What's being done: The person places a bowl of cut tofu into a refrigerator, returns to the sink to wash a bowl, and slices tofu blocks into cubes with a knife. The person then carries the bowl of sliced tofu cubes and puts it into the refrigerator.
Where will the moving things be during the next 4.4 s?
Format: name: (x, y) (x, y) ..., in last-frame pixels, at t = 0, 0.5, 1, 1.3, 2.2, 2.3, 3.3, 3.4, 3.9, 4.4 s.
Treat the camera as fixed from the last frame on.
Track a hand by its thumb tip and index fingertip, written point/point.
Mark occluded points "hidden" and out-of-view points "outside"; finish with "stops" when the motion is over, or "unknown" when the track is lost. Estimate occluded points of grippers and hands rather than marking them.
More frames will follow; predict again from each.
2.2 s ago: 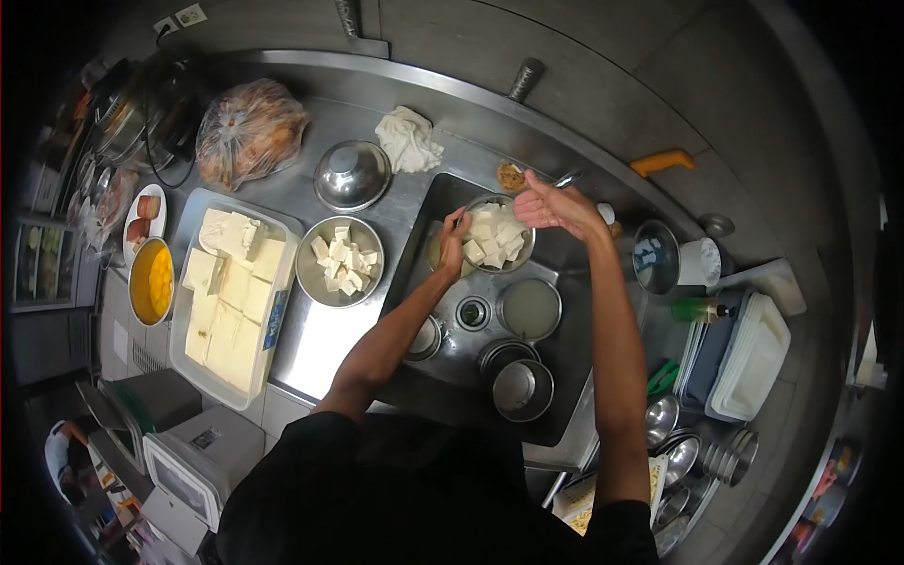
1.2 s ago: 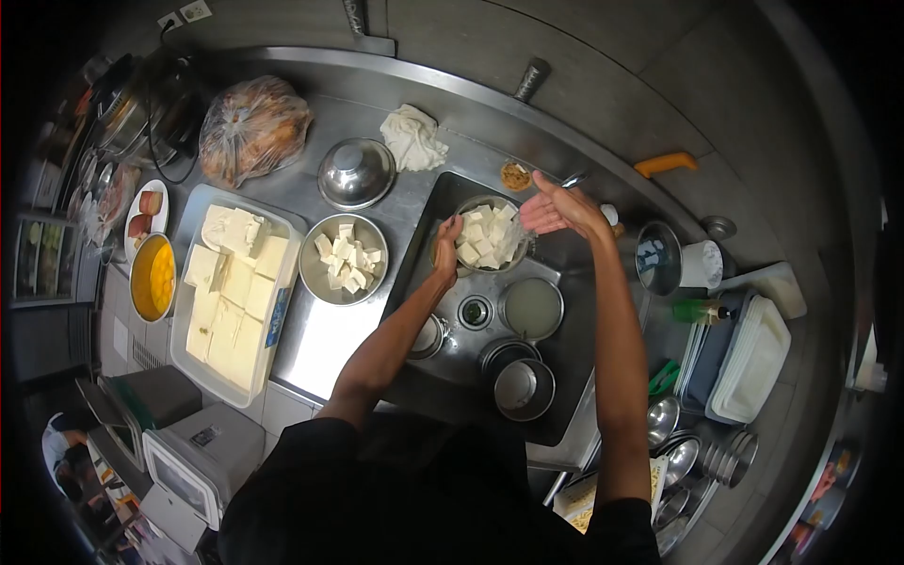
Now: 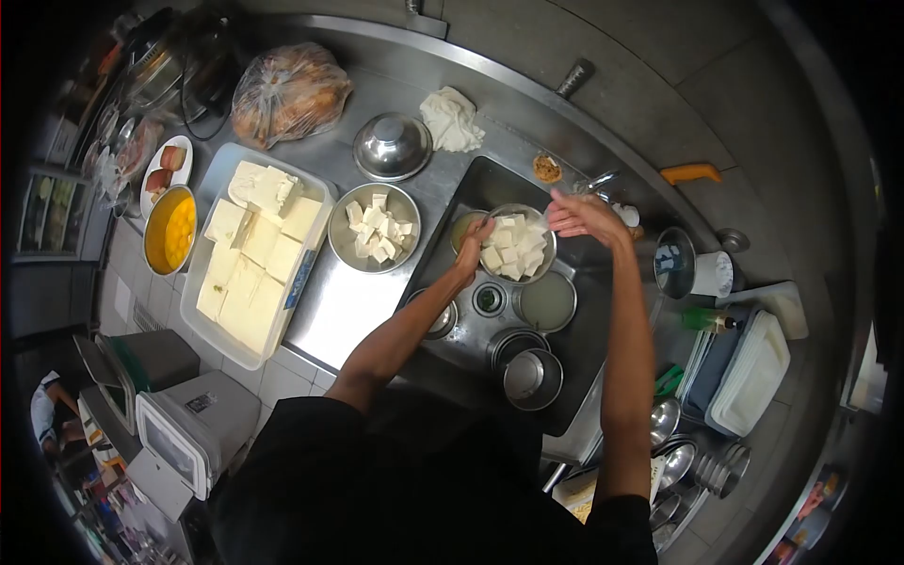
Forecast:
steel bowl full of tofu cubes: (516, 244) (334, 371) (314, 335) (321, 332) (248, 331) stops
steel bowl with fewer tofu cubes: (374, 227) (375, 227) (550, 215) (539, 205) (387, 290) (379, 306) (387, 311) (397, 311) (423, 318) (389, 307)
left hand: (492, 217)/(493, 216) (346, 326)/(358, 320) (300, 314)/(315, 302) (303, 305)/(315, 297) (307, 312)/(304, 298) (309, 312)/(301, 295) (326, 285)/(316, 262) (326, 284)/(317, 262) (359, 286)/(361, 266) (320, 297)/(313, 277)
right hand: (555, 184)/(551, 207) (405, 228)/(416, 221) (554, 242)/(549, 236) (551, 231)/(544, 226) (437, 302)/(443, 281) (431, 316)/(435, 295) (432, 332)/(438, 314) (440, 335)/(447, 316) (465, 343)/(472, 323) (433, 329)/(440, 313)

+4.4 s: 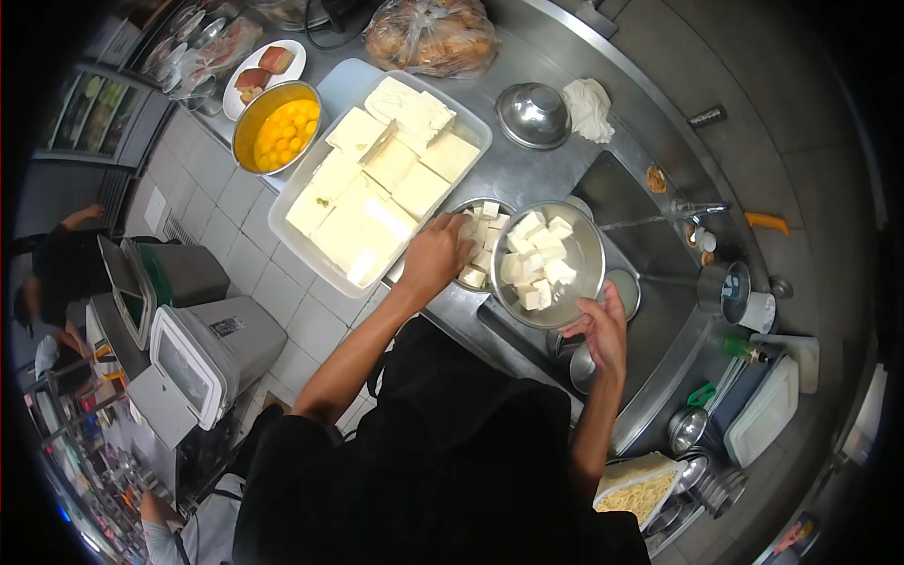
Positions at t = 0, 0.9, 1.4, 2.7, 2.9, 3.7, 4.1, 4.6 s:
steel bowl with fewer tofu cubes: (548, 264) (492, 241) (492, 241) (411, 373) (334, 389) (148, 360) (117, 369) (84, 338)
left hand: (467, 237)/(463, 215) (431, 254)/(430, 246) (416, 293)/(410, 285) (361, 361)/(369, 346) (307, 383)/(326, 363) (155, 382)/(155, 364) (126, 384)/(125, 371) (91, 348)/(92, 339)
right hand: (582, 294)/(586, 281) (575, 246)/(574, 247) (708, 221)/(701, 221) (461, 349)/(449, 334) (375, 372)/(358, 352) (134, 285)/(136, 278) (108, 264)/(94, 265) (102, 279)/(102, 285)

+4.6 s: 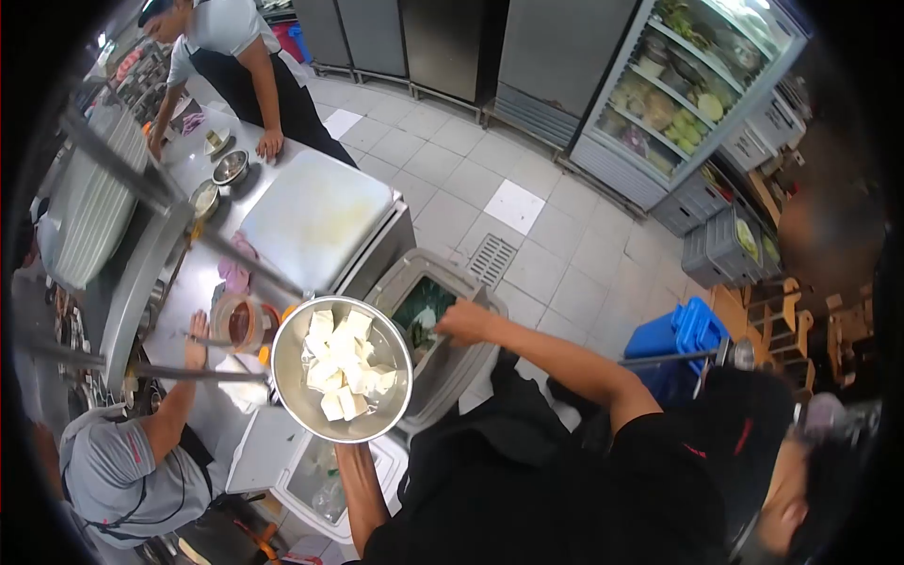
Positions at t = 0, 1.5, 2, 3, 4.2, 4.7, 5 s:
steel bowl with fewer tofu cubes: (342, 369) (392, 46) (369, 23) (367, 27) (449, 29) stops
stainless steel refrigerator door: (445, 54) (445, 54) (445, 54) (421, 3) hidden hidden hidden
left hand: (323, 380)/(339, 357) (369, 70)/(373, 68) (351, 40)/(356, 40) (357, 35)/(365, 38) (439, 33)/(442, 37) (428, 40)/(426, 49) (361, 69)/(357, 74)
right hand: (458, 339)/(446, 331) (517, 125)/(518, 132) (435, 35)/(434, 30) (373, 26)/(388, 32) unknown

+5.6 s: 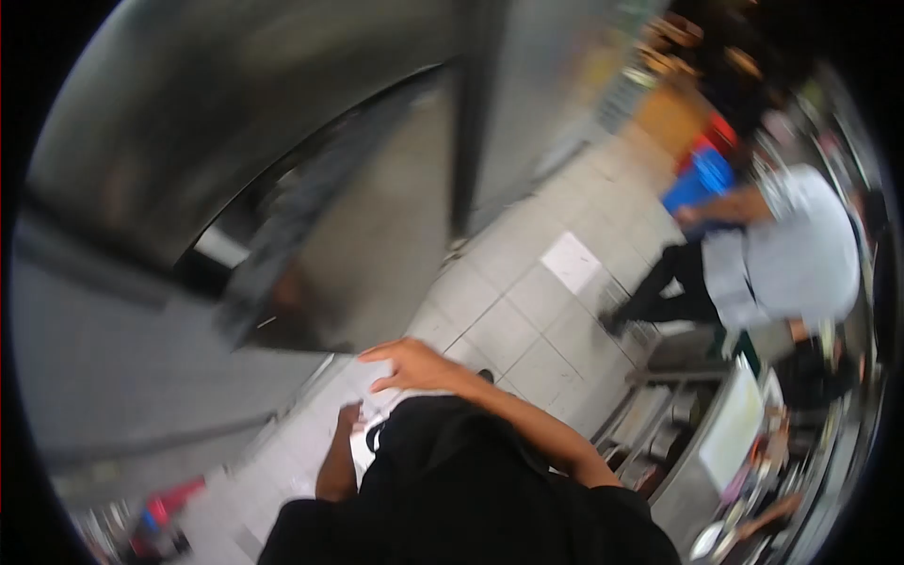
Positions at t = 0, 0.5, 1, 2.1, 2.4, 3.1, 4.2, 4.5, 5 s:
stainless steel refrigerator door: (360, 226) (504, 182) hidden hidden hidden hidden hidden hidden hidden
glass display fridge door: hidden (600, 32) (600, 32) (600, 32) (600, 32) (600, 32) (620, 57) (617, 54) (607, 47)
left hand: (362, 396)/(360, 399) (460, 309)/(450, 311) (569, 219)/(560, 225) (551, 91)/(537, 89) (596, 93)/(582, 88) (654, 111)/(643, 102) (653, 136)/(639, 130) (656, 128)/(643, 123) (651, 111)/(636, 107)
right hand: (377, 386)/(367, 348) (610, 282)/(606, 272) (699, 239)/(697, 236) (683, 186)/(682, 186) (694, 211)/(693, 211) (724, 253)/(722, 257) (729, 269)/(726, 272) (736, 267)/(733, 271) (749, 266)/(747, 269)

